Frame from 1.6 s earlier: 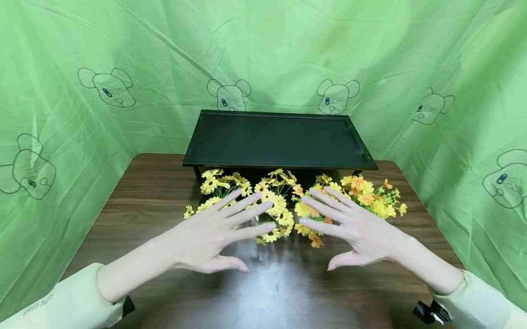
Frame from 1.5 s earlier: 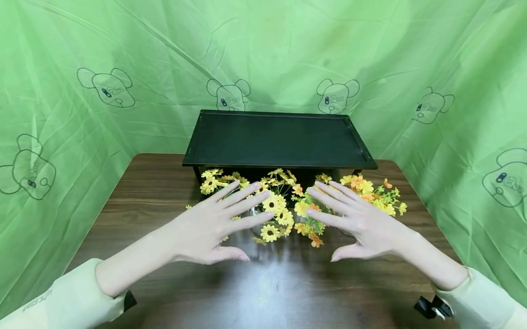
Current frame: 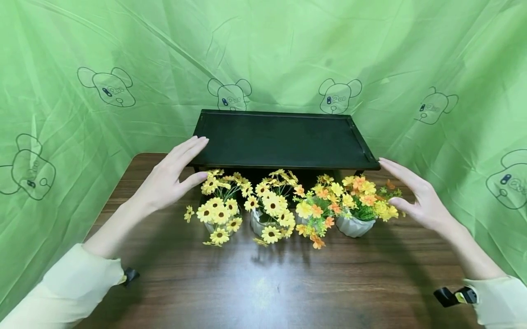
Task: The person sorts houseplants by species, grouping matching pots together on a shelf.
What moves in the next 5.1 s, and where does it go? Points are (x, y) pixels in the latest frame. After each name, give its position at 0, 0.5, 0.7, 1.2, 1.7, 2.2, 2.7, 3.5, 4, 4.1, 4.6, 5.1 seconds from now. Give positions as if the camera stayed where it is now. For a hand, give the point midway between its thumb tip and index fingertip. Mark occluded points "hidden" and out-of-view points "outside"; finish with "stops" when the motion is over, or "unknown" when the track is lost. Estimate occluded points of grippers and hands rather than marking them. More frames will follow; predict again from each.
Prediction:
left hand: (203, 158) (183, 147) (179, 146) (175, 144) (177, 148) (178, 151) (182, 153) (186, 156) stops
right hand: (385, 182) (402, 181) (406, 184) (411, 190) (407, 198) (408, 200) (391, 209) (371, 215) stops

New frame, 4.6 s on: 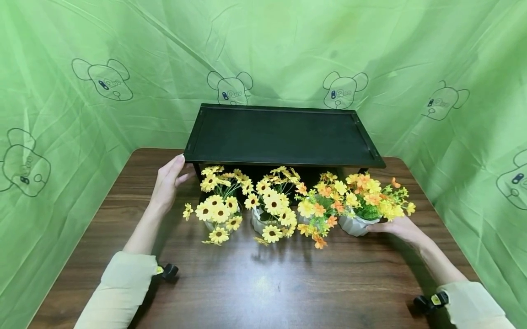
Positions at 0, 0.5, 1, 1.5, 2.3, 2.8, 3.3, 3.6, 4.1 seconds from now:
white pot of yellow and orange flowers: (366, 206) (367, 206) (372, 206) (390, 207) (412, 192) (421, 174) (409, 141) (392, 130) (363, 118)
right hand: (371, 216) (371, 215) (378, 217) (391, 222) (413, 209) (421, 190) (408, 155) (393, 143) (365, 128)

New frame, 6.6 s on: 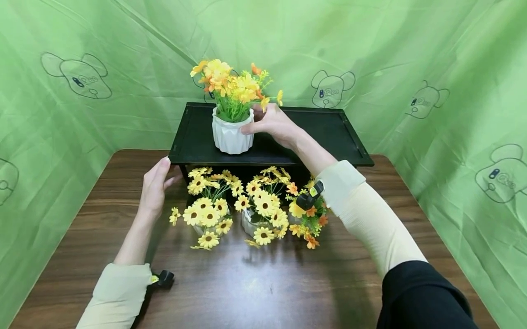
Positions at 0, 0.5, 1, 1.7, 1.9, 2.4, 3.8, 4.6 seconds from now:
right hand: (240, 124) (236, 125) (237, 127) (243, 119) (249, 117) (277, 119) (353, 139) (365, 171)

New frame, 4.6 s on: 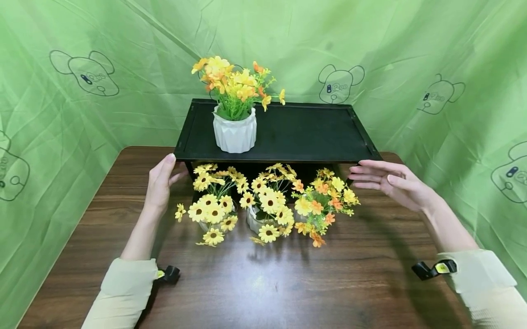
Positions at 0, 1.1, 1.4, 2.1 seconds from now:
right hand: (373, 169) (344, 204) (336, 208) (328, 212)

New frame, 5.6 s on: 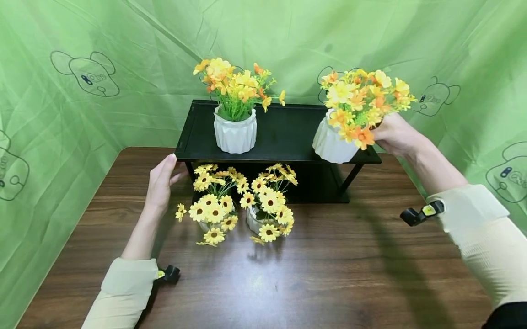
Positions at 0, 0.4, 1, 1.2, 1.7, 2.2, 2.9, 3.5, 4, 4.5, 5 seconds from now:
white pot of yellow and orange flowers: (351, 116) (334, 107) (319, 107) (317, 109) stops
right hand: (353, 122) (338, 113) (324, 114) (321, 115) (324, 126) (323, 128) (323, 128) (337, 121) (353, 126) (362, 146) (348, 168)

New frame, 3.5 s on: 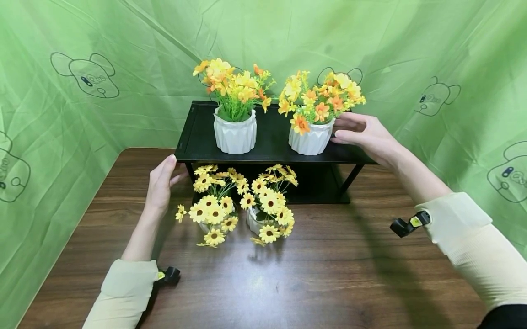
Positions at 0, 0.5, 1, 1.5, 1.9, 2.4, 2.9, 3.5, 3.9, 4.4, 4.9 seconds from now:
right hand: (336, 121) (353, 127) (362, 147) (348, 169) (328, 183) (312, 196) (294, 204) (279, 209) (275, 212) stops

